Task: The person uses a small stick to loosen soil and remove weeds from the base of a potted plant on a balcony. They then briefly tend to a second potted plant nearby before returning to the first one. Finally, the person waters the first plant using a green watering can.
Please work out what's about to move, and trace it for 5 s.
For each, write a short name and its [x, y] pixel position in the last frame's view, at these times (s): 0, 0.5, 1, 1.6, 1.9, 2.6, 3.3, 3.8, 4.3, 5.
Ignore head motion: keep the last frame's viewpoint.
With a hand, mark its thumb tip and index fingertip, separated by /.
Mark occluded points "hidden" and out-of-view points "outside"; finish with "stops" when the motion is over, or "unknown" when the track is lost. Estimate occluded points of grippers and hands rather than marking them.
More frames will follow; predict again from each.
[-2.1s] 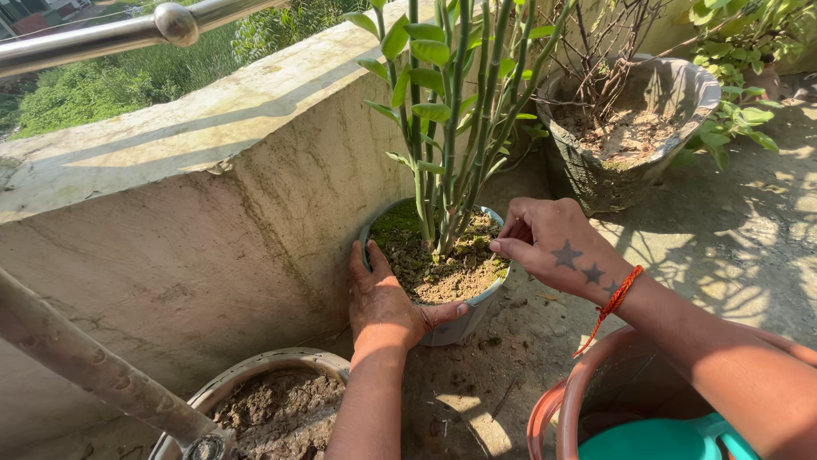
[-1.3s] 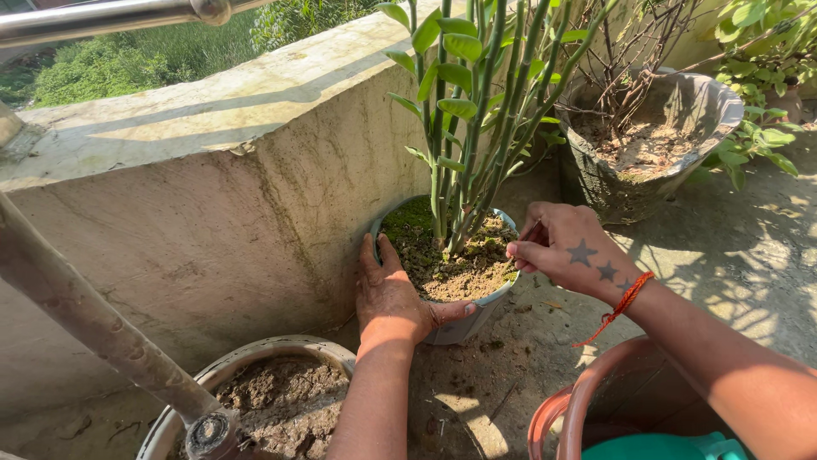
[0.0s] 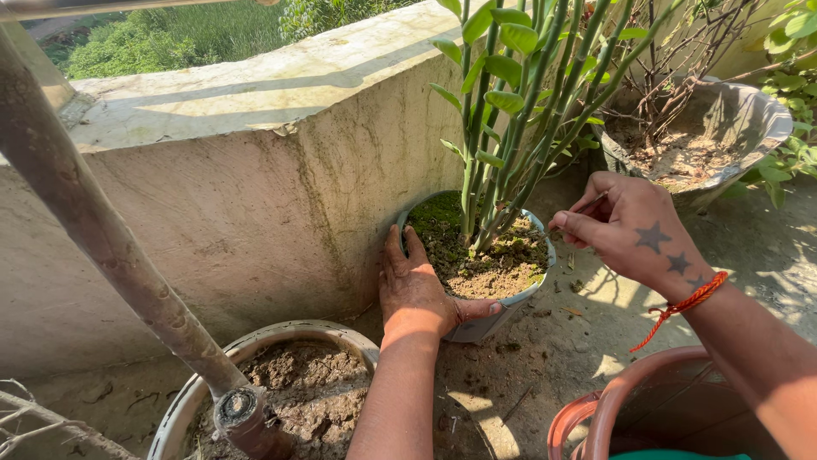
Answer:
small thin wooden stick: [572, 215] [546, 245] [545, 249] [540, 252] [522, 262] [487, 255] [494, 233] [484, 260] [502, 246] [520, 255]
left hand: [501, 317]/[399, 225] [500, 314]/[398, 224] [500, 312]/[398, 225] [500, 314]/[397, 226] [498, 315]/[399, 227] [498, 315]/[400, 225] [497, 316]/[400, 225] [495, 313]/[396, 228] [433, 264]/[435, 243] [435, 270]/[440, 269]
right hand: [561, 213]/[579, 224] [529, 252]/[548, 254] [529, 256]/[546, 255] [530, 258]/[548, 256] [509, 272]/[526, 274] [478, 258]/[493, 255] [485, 236]/[499, 233] [480, 261]/[496, 260] [497, 244]/[515, 248] [506, 258]/[527, 259]

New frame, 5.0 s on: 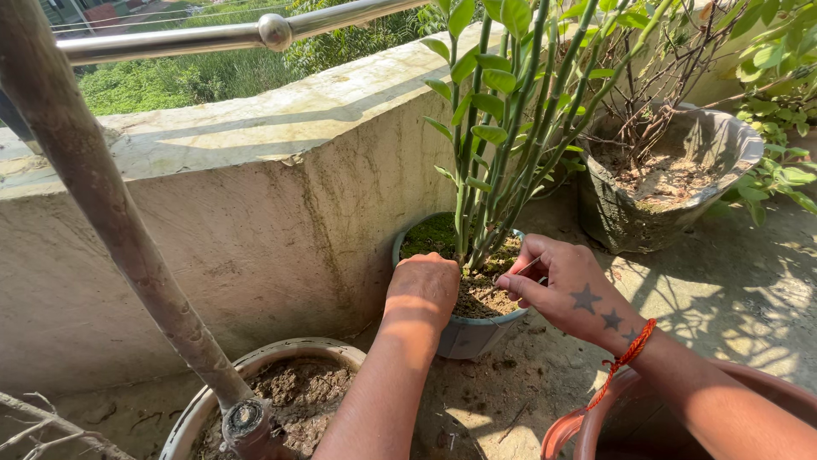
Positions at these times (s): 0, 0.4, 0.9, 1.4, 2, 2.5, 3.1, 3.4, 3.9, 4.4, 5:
small thin wooden stick: [514, 276] [519, 271] [517, 276] [521, 262] [521, 270] [522, 271] [539, 266] [540, 266] [559, 247] [573, 241] [573, 243]
left hand: [436, 291]/[440, 290] [424, 279]/[429, 275] [438, 309]/[435, 300] [431, 296]/[436, 291] [399, 272]/[408, 259] [410, 255]/[401, 251] [455, 232]/[439, 234] [451, 239]/[447, 237] [461, 236]/[434, 263] [445, 244]/[435, 247] [458, 242]/[450, 246]
right hand: [501, 279]/[521, 280] [506, 276]/[526, 277] [505, 279]/[523, 279] [506, 269]/[526, 272] [506, 273]/[529, 276] [508, 275]/[529, 279] [533, 269]/[545, 273] [530, 265]/[546, 271] [556, 242]/[570, 247] [567, 239]/[579, 245] [563, 243]/[578, 248]

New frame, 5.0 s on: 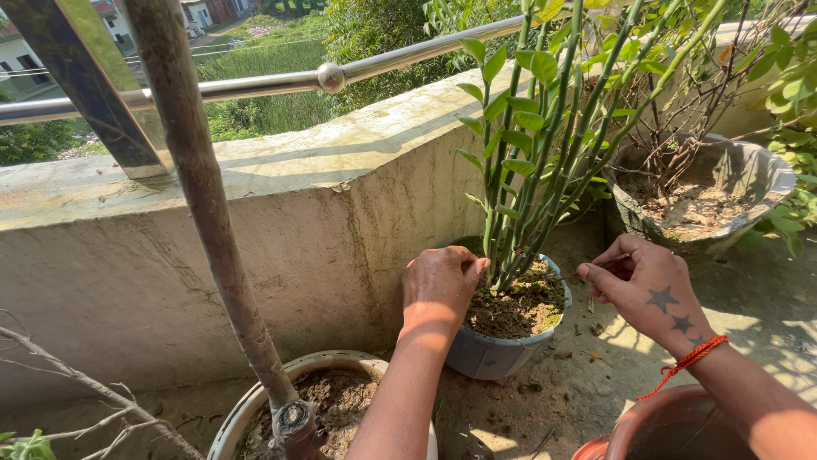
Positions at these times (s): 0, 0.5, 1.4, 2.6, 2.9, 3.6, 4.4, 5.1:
small thin wooden stick: [594, 267] [589, 277] [566, 283] hidden hidden hidden hidden hidden
left hand: [483, 264]/[475, 267] [453, 283]/[466, 269] [442, 284]/[418, 262] [436, 294]/[434, 289] [441, 296]/[424, 279] [447, 286]/[437, 273] [438, 296]/[428, 269] [437, 296]/[427, 269]
right hand: [584, 267]/[598, 271] [578, 273]/[594, 284] [560, 283]/[569, 288] [453, 257]/[446, 240] [447, 283]/[447, 274] [441, 283]/[433, 255] [447, 276]/[440, 255] [449, 285]/[445, 264]

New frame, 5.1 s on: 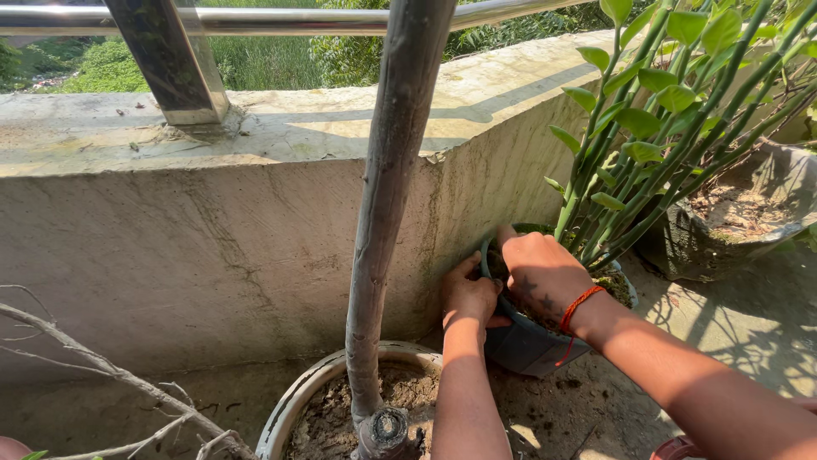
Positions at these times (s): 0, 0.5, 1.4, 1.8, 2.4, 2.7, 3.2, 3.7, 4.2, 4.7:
small thin wooden stick: hidden hidden hidden hidden [515, 279] [539, 273] [569, 282] [567, 289] [532, 274] [544, 271]
left hand: [495, 283]/[480, 252] [497, 282]/[480, 252] [490, 282]/[479, 249] [502, 279]/[479, 252] [500, 277]/[479, 248] [495, 282]/[475, 253] [536, 309]/[477, 251] [555, 349]/[481, 266] stops
right hand: [517, 272]/[513, 249] [526, 253]/[526, 235] [507, 268]/[504, 247] [519, 283]/[516, 267] [520, 279]/[530, 271] [539, 275]/[554, 276] [578, 278]/[589, 279] [576, 282]/[585, 280] [539, 270]/[550, 270] [544, 262]/[553, 264]

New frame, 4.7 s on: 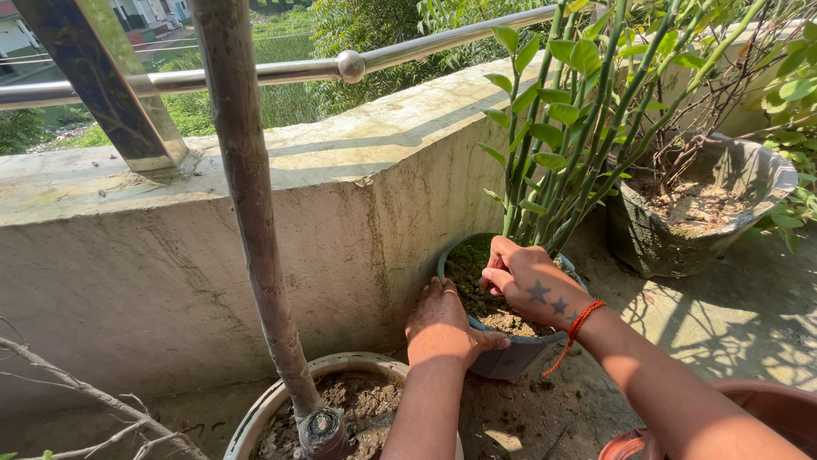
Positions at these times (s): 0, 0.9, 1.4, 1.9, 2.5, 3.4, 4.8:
small thin wooden stick: [485, 280] [500, 299] [491, 296] [472, 270] [475, 263] [479, 252] [488, 288]
right hand: [484, 271]/[494, 272] [502, 288]/[513, 290] [488, 291]/[502, 289] [475, 270]/[486, 267] [467, 282]/[477, 274] [481, 256]/[485, 253] [486, 288]/[496, 286]

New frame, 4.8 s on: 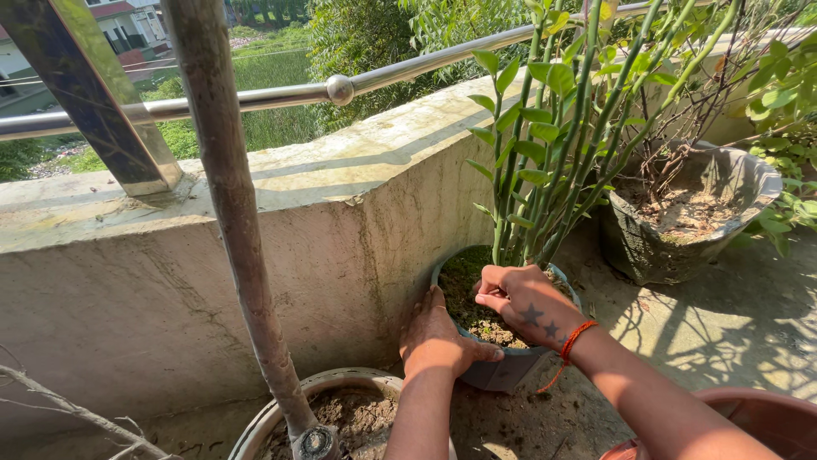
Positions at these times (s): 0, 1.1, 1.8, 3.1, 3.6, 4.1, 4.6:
small thin wooden stick: [479, 296] [486, 309] [507, 312] [558, 294] [586, 296] [581, 256] [582, 246]
left hand: [499, 360]/[426, 284] [502, 356]/[440, 305] [500, 351]/[434, 305] [497, 352]/[432, 308] [512, 375]/[417, 303] [545, 352]/[436, 290] [537, 351]/[424, 293]
right hand: [477, 297]/[487, 294] [483, 307]/[492, 307] [516, 309]/[519, 313] [573, 293]/[573, 290] [591, 298]/[591, 294] [577, 253]/[584, 260] [581, 242]/[583, 245]

